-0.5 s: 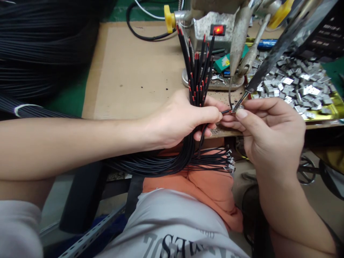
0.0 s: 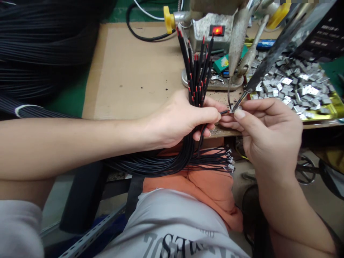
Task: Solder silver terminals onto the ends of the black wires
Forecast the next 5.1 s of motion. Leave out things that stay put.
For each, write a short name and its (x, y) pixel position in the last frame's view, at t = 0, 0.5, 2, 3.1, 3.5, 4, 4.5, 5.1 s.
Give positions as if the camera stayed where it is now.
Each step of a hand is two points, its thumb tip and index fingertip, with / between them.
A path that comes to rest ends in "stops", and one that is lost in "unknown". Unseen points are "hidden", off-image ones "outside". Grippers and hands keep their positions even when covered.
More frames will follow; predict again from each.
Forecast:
bundle of black wires with red tips: (186, 153) (185, 154) (184, 156) (191, 161) (191, 161) (190, 159) stops
small silver terminal: (234, 111) (232, 113) (233, 115) (250, 132) hidden hidden hidden hidden
small silver terminal: hidden hidden hidden hidden hidden (269, 109) (241, 131) (244, 133)
left hand: (217, 119)/(226, 113) (217, 122)/(227, 115) (220, 124)/(228, 116) (229, 148)/(231, 144) (230, 146)/(234, 145) (233, 137)/(231, 142) (236, 144)/(231, 142) (235, 150)/(229, 142)
right hand: (231, 110)/(243, 107) (227, 114)/(244, 111) (226, 115)/(243, 115) (245, 134)/(259, 129) (282, 113)/(278, 113) (273, 110)/(273, 110) (237, 135)/(240, 128) (233, 135)/(241, 136)

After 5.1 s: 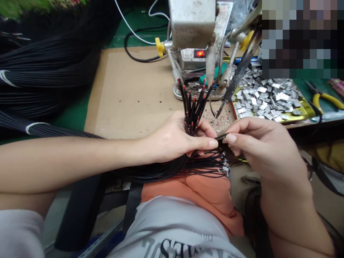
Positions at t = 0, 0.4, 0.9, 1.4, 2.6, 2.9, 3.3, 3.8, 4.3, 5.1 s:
small silver terminal: (227, 135) (228, 122) (219, 118) stops
left hand: (220, 151)/(215, 144) (214, 142)/(211, 135) (204, 126)/(214, 121) (204, 123)/(212, 120) (213, 127)/(215, 127) (213, 126)/(214, 125) (212, 124)/(214, 124) (212, 125)/(214, 124) (212, 125)/(212, 125) (216, 123)/(212, 127)
right hand: (218, 138)/(225, 138) (224, 124)/(225, 123) (217, 118)/(226, 113) (217, 117)/(225, 112) (214, 121)/(224, 118) stops

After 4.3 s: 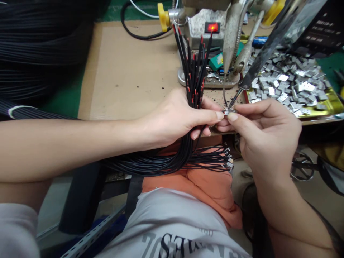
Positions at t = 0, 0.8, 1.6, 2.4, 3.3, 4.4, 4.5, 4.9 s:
bundle of black wires with red tips: (184, 151) (184, 152) (186, 155) (187, 167) (189, 165) (187, 162) stops
small silver terminal: (228, 112) (229, 112) (230, 128) hidden hidden hidden hidden hidden
left hand: (221, 117)/(223, 117) (227, 116)/(222, 120) (231, 136)/(228, 136) (213, 165)/(219, 155) (252, 158)/(227, 140) (230, 144)/(215, 147) (232, 144)/(217, 146) (234, 151)/(222, 143)
right hand: (224, 112)/(237, 111) (226, 112)/(238, 111) (227, 127)/(237, 127) (210, 145)/(219, 154) (231, 132)/(237, 133) (229, 141)/(237, 138) (229, 138)/(236, 136) (245, 120)/(247, 120)

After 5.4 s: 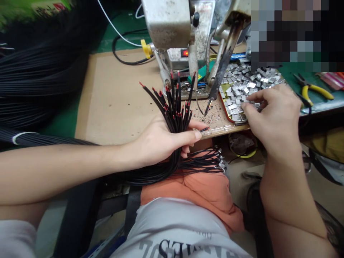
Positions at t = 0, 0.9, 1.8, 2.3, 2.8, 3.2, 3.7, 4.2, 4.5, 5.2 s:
small silver terminal: hidden (210, 115) (208, 114) (207, 115) (207, 117) (207, 117) (207, 117) (207, 120) (209, 133) hidden
left hand: (202, 136)/(206, 129) (198, 121)/(201, 117) (198, 122)/(201, 117) (198, 123)/(201, 118) (198, 128)/(200, 120) (198, 127)/(201, 119) (200, 127)/(201, 119) (199, 130)/(202, 122) (210, 135)/(207, 138) (211, 143)/(205, 136)
right hand: (247, 104)/(246, 102) (208, 114)/(217, 107) (205, 113)/(214, 111) (204, 114)/(214, 111) (203, 118)/(215, 116) (203, 118)/(214, 116) (203, 118)/(215, 116) (204, 120)/(214, 119) (207, 133)/(217, 130) (207, 130)/(209, 133)

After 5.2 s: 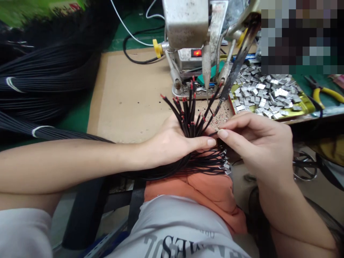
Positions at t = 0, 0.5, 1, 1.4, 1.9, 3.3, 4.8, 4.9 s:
left hand: (220, 143)/(214, 136) (219, 148)/(215, 144) (219, 144)/(215, 149) (215, 146)/(214, 150) (218, 148)/(211, 150) (214, 140)/(216, 134) (210, 122)/(213, 119) (211, 123)/(212, 120)
right hand: (216, 130)/(219, 133) (215, 138)/(226, 142) (216, 139)/(225, 142) (220, 143)/(223, 140) (214, 137)/(219, 137) (262, 101)/(262, 106) (215, 116)/(224, 112) (215, 116)/(224, 112)

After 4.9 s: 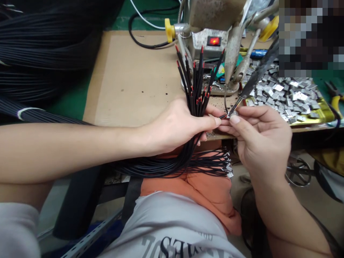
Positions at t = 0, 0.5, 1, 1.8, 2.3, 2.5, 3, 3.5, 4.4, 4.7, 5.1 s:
bundle of black wires with red tips: (185, 156) (185, 155) (185, 155) (185, 155) (186, 155) (186, 155) (186, 155) (186, 156) (189, 160) (192, 165) (195, 174)
left hand: (223, 123)/(225, 119) (223, 121)/(224, 119) (224, 122)/(227, 121) (221, 124)/(224, 117) (218, 127)/(223, 121) (217, 126)/(224, 120) (220, 124)/(224, 119) (222, 124)/(226, 120) (230, 143)/(232, 138) (239, 154)/(233, 148) (252, 170)/(234, 164)
right hand: (228, 116)/(238, 112) (228, 115)/(238, 112) (229, 115)/(239, 112) (228, 116)/(238, 113) (225, 118)/(237, 116) (224, 118)/(237, 118) (225, 117)/(237, 117) (226, 117)/(237, 117) (224, 132)/(241, 130) (243, 139)/(244, 137) (243, 119)/(246, 130)

